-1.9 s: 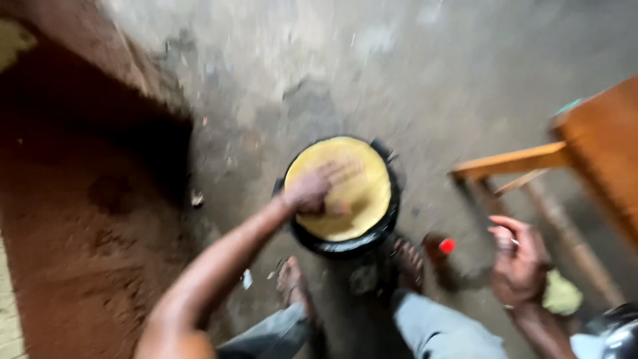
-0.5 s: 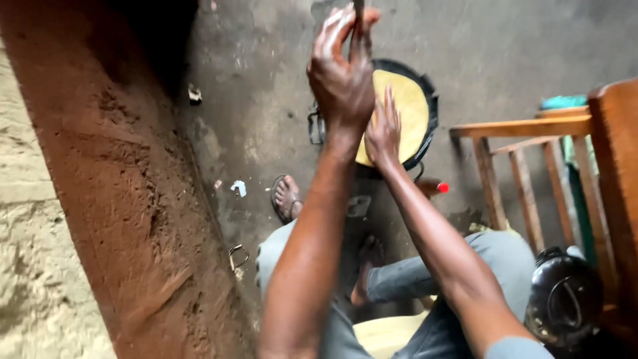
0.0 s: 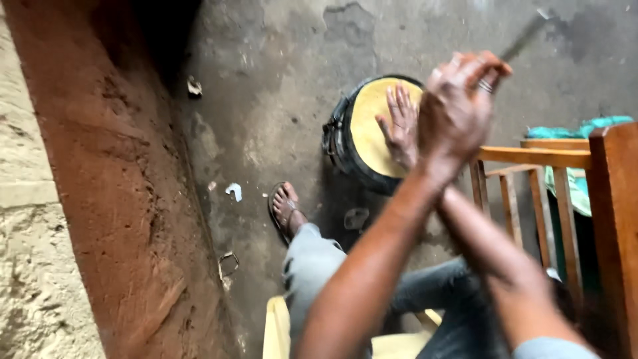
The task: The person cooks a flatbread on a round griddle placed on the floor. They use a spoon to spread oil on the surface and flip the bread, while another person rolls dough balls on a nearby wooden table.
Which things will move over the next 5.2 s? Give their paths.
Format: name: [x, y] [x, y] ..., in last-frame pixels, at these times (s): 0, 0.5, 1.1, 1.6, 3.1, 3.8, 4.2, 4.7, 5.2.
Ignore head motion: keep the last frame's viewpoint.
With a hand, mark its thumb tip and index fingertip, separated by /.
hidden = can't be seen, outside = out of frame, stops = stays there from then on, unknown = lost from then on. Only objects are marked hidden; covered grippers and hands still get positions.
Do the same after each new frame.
round yellow flatbread: [389, 127] [390, 128] [393, 123] [392, 126] [354, 110] [339, 97] [341, 101] [388, 66] [383, 97]
metal spoon: [520, 42] [568, 67] [598, 93] [582, 79] [432, 124] [420, 107] [406, 113] [407, 93] [418, 143]
left hand: [506, 68]/[508, 68] [540, 92]/[545, 84] [575, 107]/[585, 101] [561, 100]/[569, 95] [375, 118]/[371, 100] [341, 65]/[328, 79] [347, 87]/[334, 81] [360, 56]/[354, 45] [339, 25]/[333, 17]
right hand: [373, 108]/[392, 85] [369, 111]/[384, 86] [358, 132]/[363, 96] [359, 133]/[365, 103] [461, 119]/[438, 119] [444, 100]/[424, 104] [433, 109]/[412, 106] [417, 109]/[396, 100] [453, 151]/[436, 150]

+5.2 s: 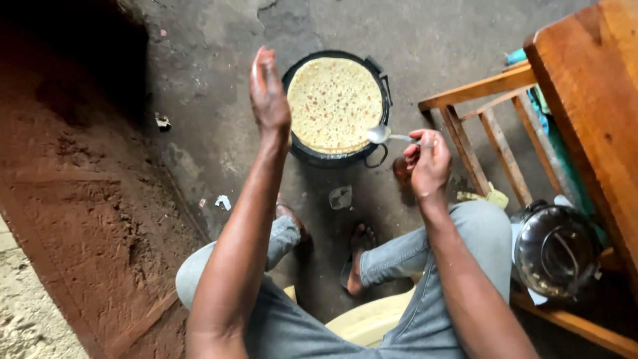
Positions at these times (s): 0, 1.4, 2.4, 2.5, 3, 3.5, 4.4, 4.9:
round yellow flatbread: [335, 106] [343, 104] [346, 110] [346, 110] [319, 114] [308, 117] [305, 115] [305, 120]
metal spoon: [391, 136] [392, 146] [411, 113] [409, 111] [430, 143] [448, 170] [456, 134] [460, 111]
oil bottle with red cap: [403, 168] [403, 168] [403, 168] [403, 168] [403, 168] [403, 168] [398, 162] [390, 122]
left hand: [264, 59]/[265, 49] [356, 125]/[358, 105] [348, 106]/[346, 92] [347, 107]/[345, 95] [346, 106]/[339, 111] [329, 116]/[320, 113] [326, 118]/[320, 103] [326, 116]/[313, 98]
right hand: [427, 134]/[411, 137] [420, 144]/[406, 142] [433, 125]/[421, 119] [432, 125]/[419, 118] [362, 158]/[353, 150] [503, 145]/[482, 154] [391, 170]/[400, 158] [389, 141]/[403, 118]

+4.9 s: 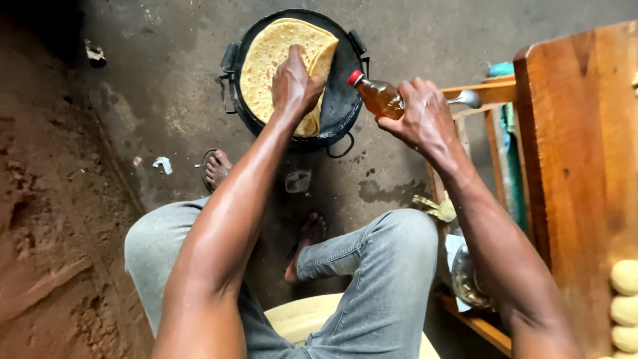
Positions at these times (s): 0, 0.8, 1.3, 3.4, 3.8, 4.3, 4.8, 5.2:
round yellow flatbread: [286, 75] [294, 70] [296, 56] [341, 95] [341, 95] [344, 66] [348, 62] [338, 69]
metal spoon: [460, 100] [347, 54] hidden hidden hidden [475, 11] outside outside
oil bottle with red cap: [381, 98] [386, 67] [378, 23] [387, 170] stops
left hand: [311, 75]/[300, 50] [329, 72]/[322, 66] [332, 81]/[333, 36] [326, 148]/[320, 120] [381, 88]/[377, 84] [503, 30]/[497, 34] [520, 9]/[523, 2] [525, 7]/[530, 4]
right hand: [377, 118]/[397, 96] [355, 88]/[384, 80] [360, 32]/[398, 23] [384, 54]/[366, 56] [383, 95]/[382, 68] [318, 48]/[339, 23] [324, 50]/[337, 19] [333, 56]/[339, 34]

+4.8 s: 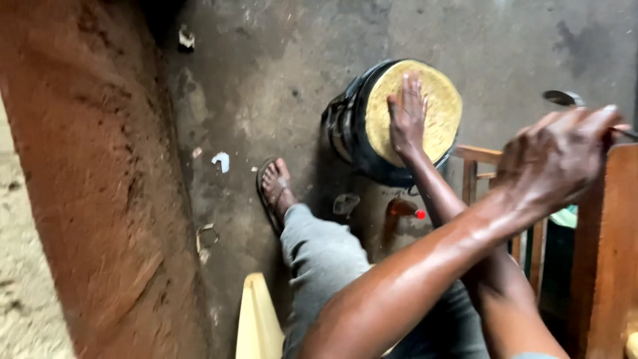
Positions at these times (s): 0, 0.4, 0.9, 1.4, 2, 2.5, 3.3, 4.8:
round yellow flatbread: [414, 115] [410, 123] [416, 128] [413, 128] [409, 120] [401, 108] [371, 100] [357, 77]
metal spoon: [575, 103] [574, 102] [571, 100] [568, 107] [560, 113] [536, 114] [500, 115] [473, 85]
left hand: [621, 131]/[616, 121] [624, 129]/[621, 124] [622, 138]/[615, 116] [616, 150]/[611, 131] [598, 154]/[593, 144] [501, 64]/[500, 41] [390, 124]/[396, 87] [373, 84]/[363, 58]
right hand: [389, 96]/[405, 70] [401, 106]/[408, 87] [391, 109]/[398, 99] [395, 109]/[402, 98] [381, 141]/[384, 102] [503, 122]/[519, 83] [546, 98]/[512, 81] [512, 77]/[483, 75]

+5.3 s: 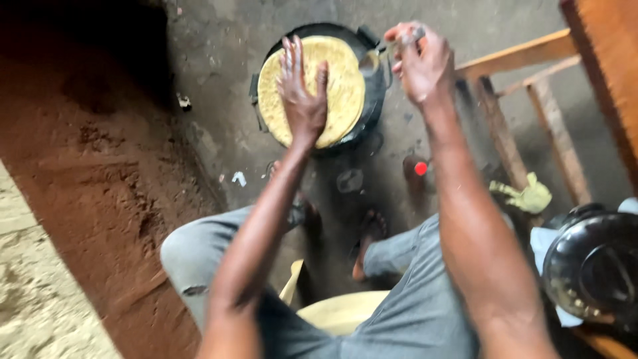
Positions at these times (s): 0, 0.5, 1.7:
round yellow flatbread: [311, 92] [306, 118] [306, 118]
metal spoon: [380, 54] [407, 69] [388, 79]
left hand: [322, 65]/[293, 40] [282, 50]/[279, 34] [324, 85]/[331, 97]
right hand: [401, 26]/[387, 39] [440, 41]/[420, 55] [418, 60]/[401, 69]

